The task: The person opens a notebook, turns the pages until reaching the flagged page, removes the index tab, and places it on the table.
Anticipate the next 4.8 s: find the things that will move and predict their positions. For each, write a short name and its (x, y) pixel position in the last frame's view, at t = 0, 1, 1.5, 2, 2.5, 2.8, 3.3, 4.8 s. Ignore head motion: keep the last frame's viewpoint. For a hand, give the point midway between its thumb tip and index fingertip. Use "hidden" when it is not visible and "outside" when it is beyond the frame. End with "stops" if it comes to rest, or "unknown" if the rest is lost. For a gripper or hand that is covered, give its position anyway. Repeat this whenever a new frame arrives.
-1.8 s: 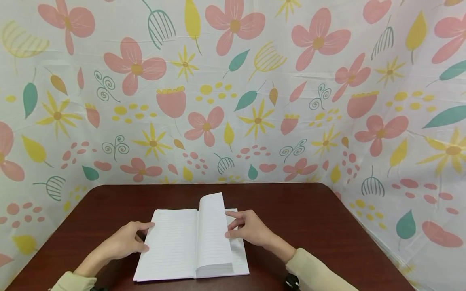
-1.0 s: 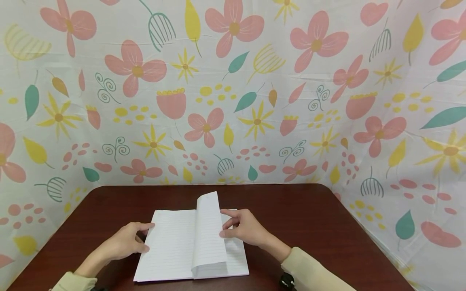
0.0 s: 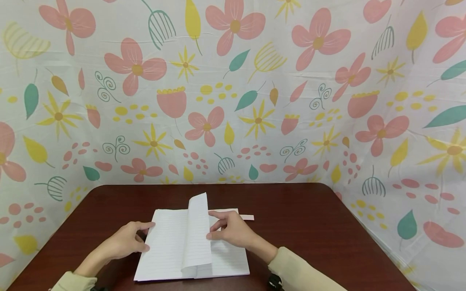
right hand: (214, 224) (201, 226) (197, 227) (195, 232) (195, 237) (197, 237) (220, 233) (246, 243)

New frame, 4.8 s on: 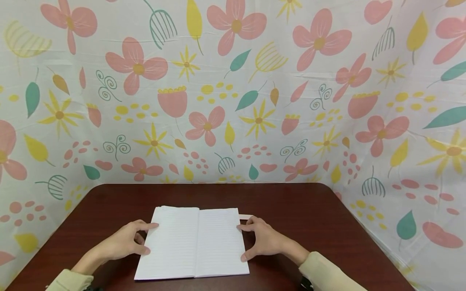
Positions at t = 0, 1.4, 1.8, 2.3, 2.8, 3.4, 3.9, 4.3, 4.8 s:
right hand: (245, 242) (237, 241) (231, 234) (226, 225) (218, 222) (206, 225) (197, 232) (196, 240) (195, 247)

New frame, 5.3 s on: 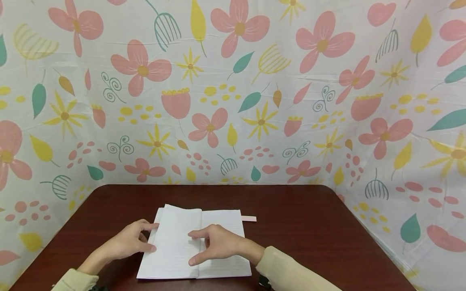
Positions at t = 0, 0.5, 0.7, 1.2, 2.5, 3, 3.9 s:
right hand: (197, 249) (213, 242) (229, 242) (247, 243) (249, 246) (247, 245) (243, 237)

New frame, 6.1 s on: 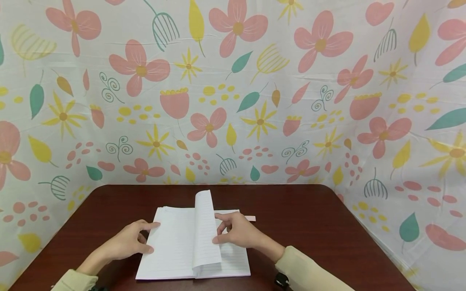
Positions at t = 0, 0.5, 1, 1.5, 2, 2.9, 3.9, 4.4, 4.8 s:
right hand: (220, 228) (212, 229) (204, 235) (201, 240) (200, 246) (202, 248) (224, 245) (241, 243) (247, 244)

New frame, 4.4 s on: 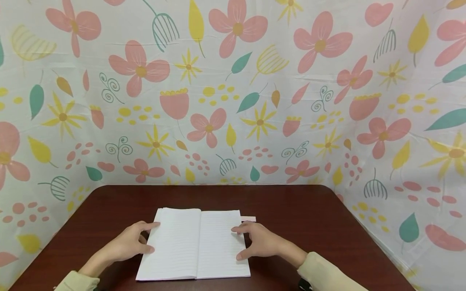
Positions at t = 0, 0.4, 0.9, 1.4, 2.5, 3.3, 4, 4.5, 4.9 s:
right hand: (241, 243) (247, 244) (247, 244) (246, 245) (244, 241) (244, 229) (238, 223) (226, 223) (218, 225)

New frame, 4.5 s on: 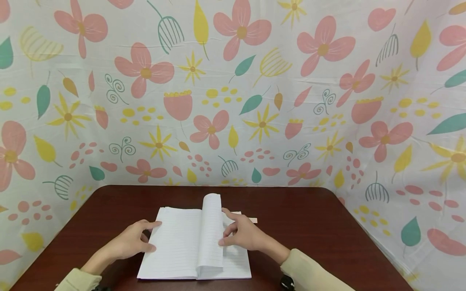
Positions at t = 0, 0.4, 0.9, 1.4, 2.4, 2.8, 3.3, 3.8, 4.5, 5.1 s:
right hand: (228, 224) (219, 226) (213, 227) (206, 231) (203, 241) (204, 241) (211, 241) (236, 241) (249, 245) (249, 248)

